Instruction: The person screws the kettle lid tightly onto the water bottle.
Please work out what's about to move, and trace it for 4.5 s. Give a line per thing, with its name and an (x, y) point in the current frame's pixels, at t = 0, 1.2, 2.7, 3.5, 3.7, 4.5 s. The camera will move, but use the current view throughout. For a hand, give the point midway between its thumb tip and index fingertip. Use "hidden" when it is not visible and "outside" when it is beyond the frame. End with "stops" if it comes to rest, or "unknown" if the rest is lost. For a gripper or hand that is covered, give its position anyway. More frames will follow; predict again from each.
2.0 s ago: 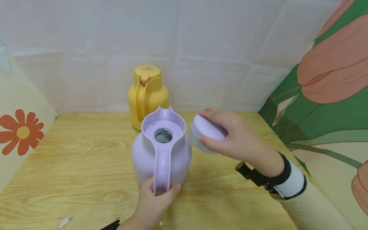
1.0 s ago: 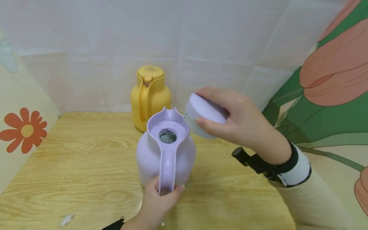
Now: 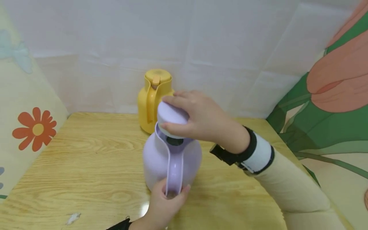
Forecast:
purple thermos lid: (174, 119) (172, 127) (176, 127) stops
right hand: (171, 114) (167, 128) (212, 132) (210, 138) (208, 140) (195, 147)

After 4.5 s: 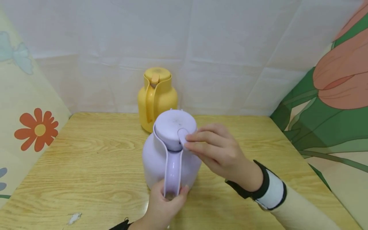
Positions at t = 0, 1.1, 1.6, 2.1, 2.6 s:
purple thermos lid: (175, 127) (170, 125) (168, 124) (173, 134) (174, 134)
right hand: (195, 148) (169, 145) (160, 141) (157, 139) (153, 130)

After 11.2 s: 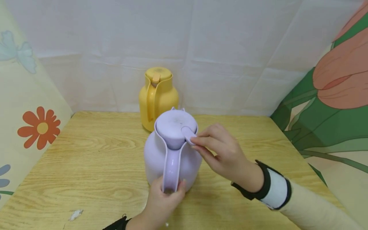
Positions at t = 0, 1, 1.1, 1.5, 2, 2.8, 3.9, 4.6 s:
purple thermos jug: (173, 158) (173, 159) (173, 159) (173, 158) (174, 157) (175, 154) (175, 152) (183, 143)
purple thermos lid: (176, 126) (175, 126) (176, 126) (175, 125) (176, 124) (177, 121) (178, 120) (187, 113)
left hand: (192, 188) (191, 191) (191, 191) (193, 192) (197, 191) (196, 189) (202, 186) (206, 169)
right hand: (200, 144) (191, 148) (190, 148) (187, 148) (187, 147) (195, 142) (191, 143) (230, 135)

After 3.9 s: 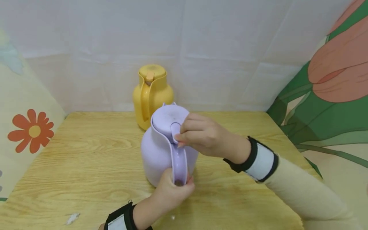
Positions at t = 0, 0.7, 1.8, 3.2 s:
purple thermos jug: (170, 152) (179, 143) (186, 134) (195, 120)
purple thermos lid: (171, 121) (182, 112) (190, 105) (201, 93)
left hand: (199, 185) (202, 168) (206, 159) (216, 138)
right hand: (186, 144) (225, 134) (233, 144) (233, 152)

